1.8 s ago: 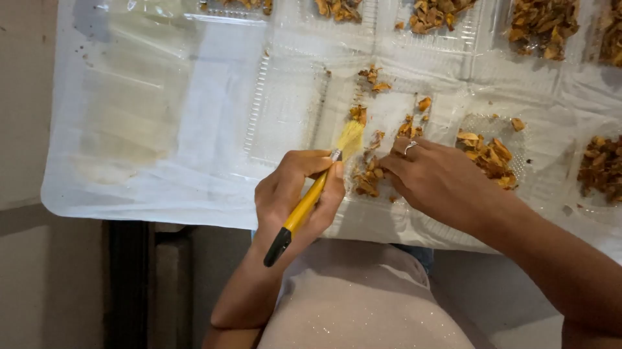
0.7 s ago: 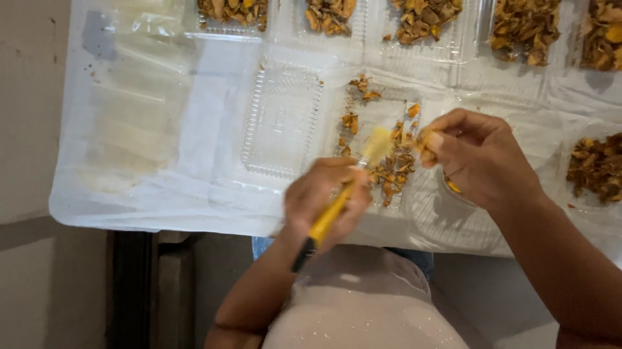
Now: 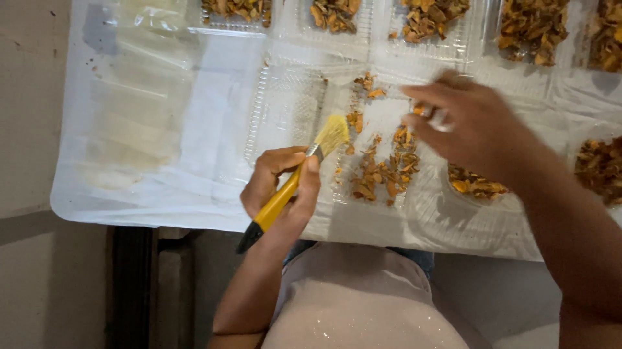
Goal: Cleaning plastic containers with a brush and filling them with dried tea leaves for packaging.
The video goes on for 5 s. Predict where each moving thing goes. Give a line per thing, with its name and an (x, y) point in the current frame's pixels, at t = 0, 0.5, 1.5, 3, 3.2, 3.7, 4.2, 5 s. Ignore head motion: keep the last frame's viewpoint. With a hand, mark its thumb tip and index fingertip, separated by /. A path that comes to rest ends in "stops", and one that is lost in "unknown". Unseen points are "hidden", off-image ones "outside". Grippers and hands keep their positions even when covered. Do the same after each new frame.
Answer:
yellow-handled brush: (292, 186) (300, 189) (305, 204) (314, 198) (308, 201) (307, 198) (343, 219) (308, 199)
pinch of dried leaves: hidden hidden hidden hidden hidden (396, 177) (421, 159) hidden
left hand: (312, 161)/(301, 158) (321, 166)/(311, 163) (332, 180)/(320, 179) (339, 176)/(329, 173) (333, 178)/(323, 174) (336, 176)/(324, 174) (377, 191)/(357, 218) (335, 173)/(324, 170)
right hand: (414, 125)/(407, 92) (363, 161)/(358, 131) (386, 181)/(391, 178) (428, 195)/(424, 163) (393, 197)/(390, 171) (399, 180)/(396, 171) (430, 165)/(424, 154) (469, 169)/(463, 142)

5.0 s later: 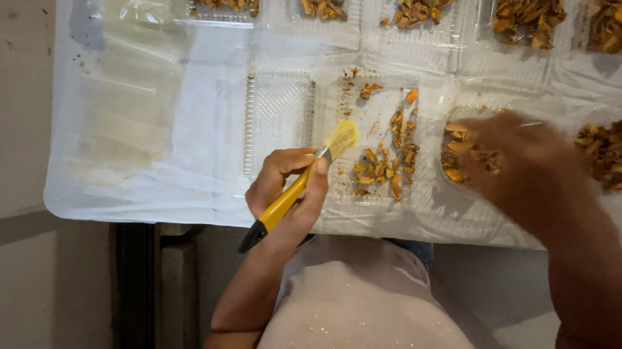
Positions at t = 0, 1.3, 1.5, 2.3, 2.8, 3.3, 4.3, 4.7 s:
yellow-handled brush: (296, 189) (342, 215) (354, 201) (309, 191) (339, 213) (339, 213) (293, 191) (294, 192)
left hand: (323, 162)/(312, 159) (367, 192)/(356, 183) (374, 181)/(373, 188) (333, 166)/(325, 165) (351, 208)/(345, 192) (369, 191)/(363, 184) (315, 164)/(307, 164) (321, 166)/(310, 164)
right hand: (463, 155)/(457, 128) (411, 149)/(412, 109) (427, 154)/(430, 116) (401, 188)/(391, 183) (426, 154)/(411, 140) (421, 156)/(407, 132) (377, 187)/(365, 174) (378, 173)/(373, 164)

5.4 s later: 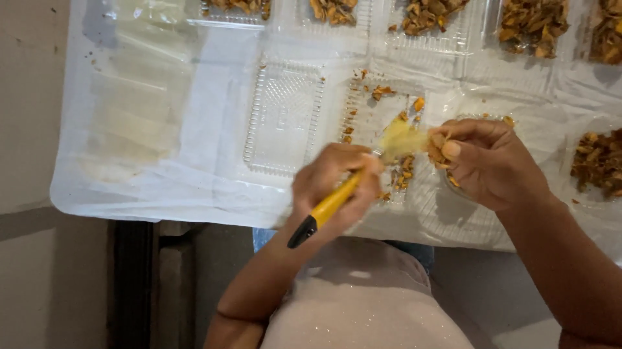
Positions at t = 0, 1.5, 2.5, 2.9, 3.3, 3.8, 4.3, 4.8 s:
yellow-handled brush: (348, 189) (305, 184) (309, 192) (321, 196) (334, 212) (310, 191) (316, 191) (317, 190)
pinch of dried leaves: hidden hidden hidden (423, 163) (423, 155) (485, 173) hidden hidden
left hand: (375, 180)/(370, 175) (326, 161)/(316, 158) (333, 167)/(323, 167) (354, 176)/(338, 193) (365, 193)/(355, 187) (336, 166)/(326, 171) (341, 169)/(332, 167) (340, 168)/(330, 165)
right hand: (448, 150)/(440, 137) (434, 149)/(419, 116) (389, 185)/(384, 178) (438, 163)/(428, 150) (434, 154)/(426, 144) (499, 177)/(488, 165) (375, 219)/(384, 152) (408, 200)/(388, 177)

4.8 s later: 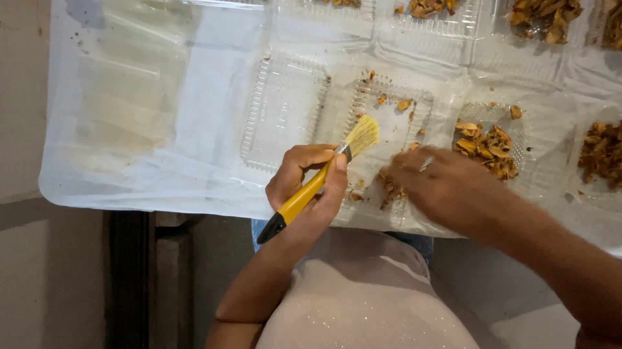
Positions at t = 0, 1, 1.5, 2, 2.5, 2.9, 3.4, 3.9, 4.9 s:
yellow-handled brush: (317, 181) (350, 199) (343, 198) (323, 182) (317, 179) (317, 181) (308, 190) (338, 180) (381, 125)
clear plastic clamshell container: (336, 130) (336, 130) (336, 130) (336, 130) (336, 130) (336, 130) (343, 134) (345, 131) (369, 135)
pinch of dried leaves: hidden (418, 142) (416, 132) (432, 134) hidden hidden hidden hidden hidden
left hand: (341, 158)/(330, 155) (367, 182)/(359, 204) (375, 166)/(347, 203) (357, 164)/(352, 164) (341, 155)/(332, 154) (341, 156)/(331, 153) (331, 163)/(321, 160) (354, 161)/(341, 155) (377, 122)/(394, 103)
right hand: (410, 190)/(389, 167) (425, 148)/(408, 136) (423, 140)/(409, 124) (455, 131)/(437, 124) (500, 139)/(503, 135) (411, 138)/(397, 103) (397, 204)/(392, 164) (387, 222)/(386, 175) (406, 219)/(398, 212)

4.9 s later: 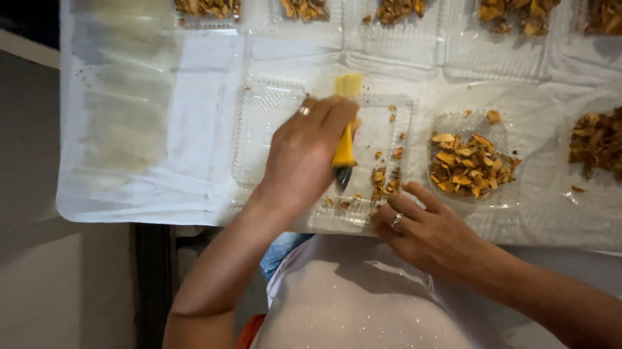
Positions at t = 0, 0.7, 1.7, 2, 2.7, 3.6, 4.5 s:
yellow-handled brush: (345, 134) (369, 184) (369, 211) (359, 222) (337, 182) (229, 187) (244, 179)
clear plastic clamshell container: (324, 146) (326, 146) (322, 143) (322, 147) (320, 149) (299, 152) (299, 152)
left hand: (343, 131)/(354, 113) (355, 174)/(376, 181) (366, 202)/(393, 207) (351, 219)/(385, 217) (357, 191)/(359, 188) (252, 168)/(248, 152) (269, 163)/(259, 155)
right hand: (384, 223)/(377, 217) (387, 221)/(382, 214) (390, 224)/(393, 224) (389, 222)/(395, 222) (380, 224)/(389, 223) (346, 147)/(350, 102) (346, 149)/(340, 147)

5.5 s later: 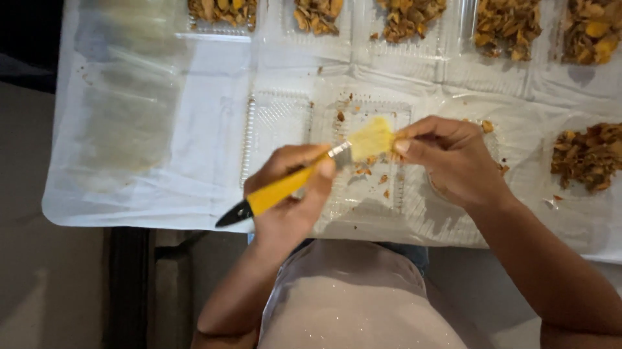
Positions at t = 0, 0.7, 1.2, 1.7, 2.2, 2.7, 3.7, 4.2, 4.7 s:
yellow-handled brush: (301, 177) (293, 178) (368, 181) (374, 146) (296, 158) (276, 153) (274, 166) (331, 176) (286, 172)
clear plastic clamshell container: (327, 153) (327, 153) (328, 154) (321, 137) (319, 144) (323, 148) stops
pinch of dried leaves: hidden hidden hidden hidden hidden hidden (360, 155) (412, 135) (453, 146)
left hand: (334, 165)/(329, 157) (314, 167)/(308, 154) (381, 182)/(383, 178) (383, 146)/(385, 137) (312, 145)/(306, 135) (291, 139)/(286, 129) (297, 156)/(289, 144) (347, 171)/(341, 154) (311, 156)/(309, 159)
right hand: (401, 148)/(399, 138) (489, 168)/(480, 167) (411, 149)/(393, 130) (424, 140)/(401, 130) (385, 128)/(382, 112) (343, 149)/(345, 139) (370, 163)/(363, 161) (413, 139)/(402, 130) (464, 150)/(456, 141)

